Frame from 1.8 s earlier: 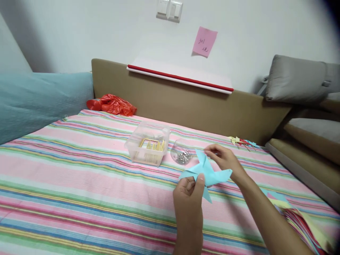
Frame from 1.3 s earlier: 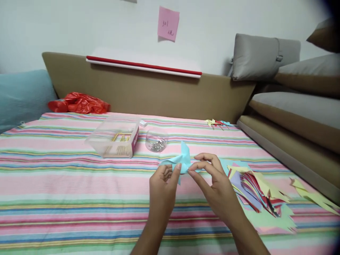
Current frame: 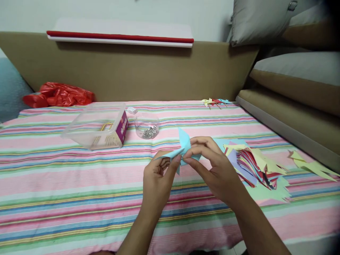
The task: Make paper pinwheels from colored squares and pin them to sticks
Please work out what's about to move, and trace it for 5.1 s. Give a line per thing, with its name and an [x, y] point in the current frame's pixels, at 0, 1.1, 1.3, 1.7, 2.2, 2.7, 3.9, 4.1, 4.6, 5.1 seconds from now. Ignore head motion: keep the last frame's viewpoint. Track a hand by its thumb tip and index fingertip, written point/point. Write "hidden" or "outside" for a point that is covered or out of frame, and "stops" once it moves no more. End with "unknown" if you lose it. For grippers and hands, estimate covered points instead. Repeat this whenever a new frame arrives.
light blue paper pinwheel: [182, 148] [184, 149] [185, 149] [188, 152] [188, 153] [187, 153] [186, 180] [187, 179] [182, 174] [182, 174]
left hand: [180, 157]/[181, 156] [181, 158]/[181, 158] [181, 159]/[181, 160] [182, 161]/[185, 162] [184, 163]/[185, 162] [182, 161]/[183, 160] [181, 179]/[189, 173] [180, 177]/[190, 173] [173, 170]/[183, 165] [173, 169]/[185, 165]
right hand: [188, 158]/[185, 161] [187, 155]/[192, 148] [186, 156]/[187, 144] [186, 157]/[181, 153] [187, 159]/[182, 157] [186, 158]/[182, 156] [194, 170]/[191, 167] [193, 170]/[190, 167] [194, 168]/[190, 165] [193, 166]/[189, 165]

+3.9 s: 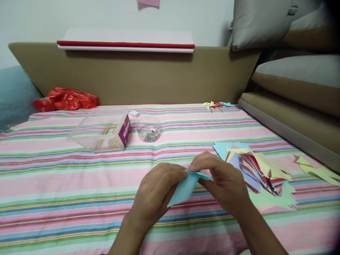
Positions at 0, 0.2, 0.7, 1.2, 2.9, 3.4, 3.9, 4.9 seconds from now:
light blue paper pinwheel: [187, 184] [187, 184] [182, 178] [183, 179] [197, 148] [204, 144] [201, 145] [211, 165]
left hand: [181, 184]/[190, 177] [181, 182]/[190, 177] [174, 174]/[183, 169] [174, 173]/[186, 169] [121, 122]/[116, 121] unknown
right hand: [195, 175]/[192, 172] [194, 175]/[191, 172] [195, 173]/[191, 169] [194, 171]/[190, 170] [201, 145]/[195, 139] [208, 141]/[201, 137] [207, 143]/[200, 137] [214, 162]/[222, 158]

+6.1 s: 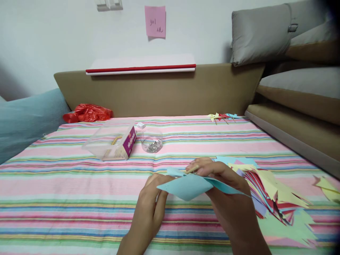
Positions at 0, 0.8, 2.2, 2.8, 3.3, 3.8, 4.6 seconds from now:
light blue paper pinwheel: [191, 185] [186, 156] hidden [205, 116] stops
thin wooden stick: [187, 172] [172, 172] hidden [206, 122] stops
left hand: [166, 188]/[178, 187] [167, 182]/[172, 178] unknown
right hand: [196, 180]/[198, 178] [199, 159]/[206, 146] unknown

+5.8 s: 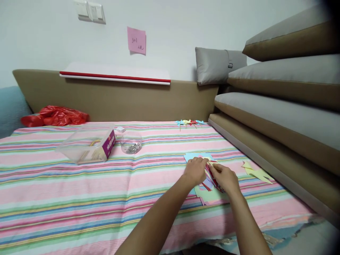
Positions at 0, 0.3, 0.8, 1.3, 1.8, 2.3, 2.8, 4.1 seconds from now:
pale yellow slit paper square: [213, 165] [213, 165] [217, 167] [244, 163] [199, 151] [126, 165] [123, 165] [129, 165]
left hand: [203, 169]/[209, 162] [204, 167]/[209, 163] [204, 173]/[210, 172] [219, 186]/[221, 180] [178, 154]/[188, 152] [130, 164]/[133, 159] [128, 167]/[129, 161] [136, 169]/[135, 167]
right hand: [210, 165]/[210, 167] [209, 164]/[209, 168] [220, 167]/[214, 167] [255, 166]/[251, 159] [209, 151]/[208, 147] [148, 163]/[153, 146] [138, 176]/[137, 176] [142, 170]/[146, 170]

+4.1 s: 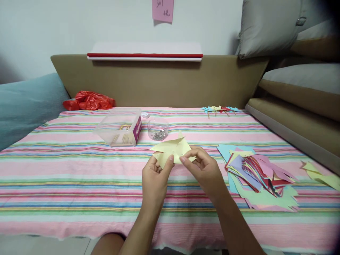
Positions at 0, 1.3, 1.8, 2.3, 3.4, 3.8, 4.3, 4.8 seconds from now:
pale yellow slit paper square: [173, 151] [172, 151] [168, 149] [174, 149] [176, 150] [176, 149] [173, 149] [185, 163]
left hand: [175, 155]/[171, 152] [171, 154]/[171, 157] [168, 153]/[167, 159] [176, 155]/[172, 162] [175, 156]/[173, 162] [177, 157]/[175, 162] [171, 154]/[170, 157] [182, 165]/[179, 165]
right hand: [182, 158]/[185, 158] [185, 153]/[185, 151] [174, 165]/[173, 165] [178, 157]/[178, 159] [179, 157]/[180, 158] [178, 156]/[181, 159] [204, 144]/[197, 147] [182, 165]/[179, 161]

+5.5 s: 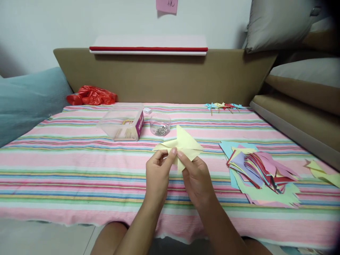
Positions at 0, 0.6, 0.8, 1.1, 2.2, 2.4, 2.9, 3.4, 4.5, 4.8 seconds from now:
pale yellow slit paper square: [180, 147] [168, 144] [172, 144] [175, 144] [180, 145] [180, 145] [173, 144] [176, 145] [187, 146] [183, 148]
left hand: [177, 149]/[177, 152] [168, 146]/[166, 151] [172, 146]/[170, 149] [175, 148]/[173, 149] [179, 150]/[177, 153] [179, 151]/[177, 153] [173, 148]/[173, 151] [174, 148]/[172, 152] [185, 152]/[181, 146] [174, 149]/[173, 142]
right hand: [180, 151]/[179, 147] [175, 160]/[174, 160] [175, 157]/[176, 157] [181, 152]/[180, 153] [180, 152]/[182, 155] [180, 152]/[184, 156] [177, 155]/[180, 155] [190, 149]/[201, 133] [186, 149]/[183, 147] [185, 150]/[180, 148]

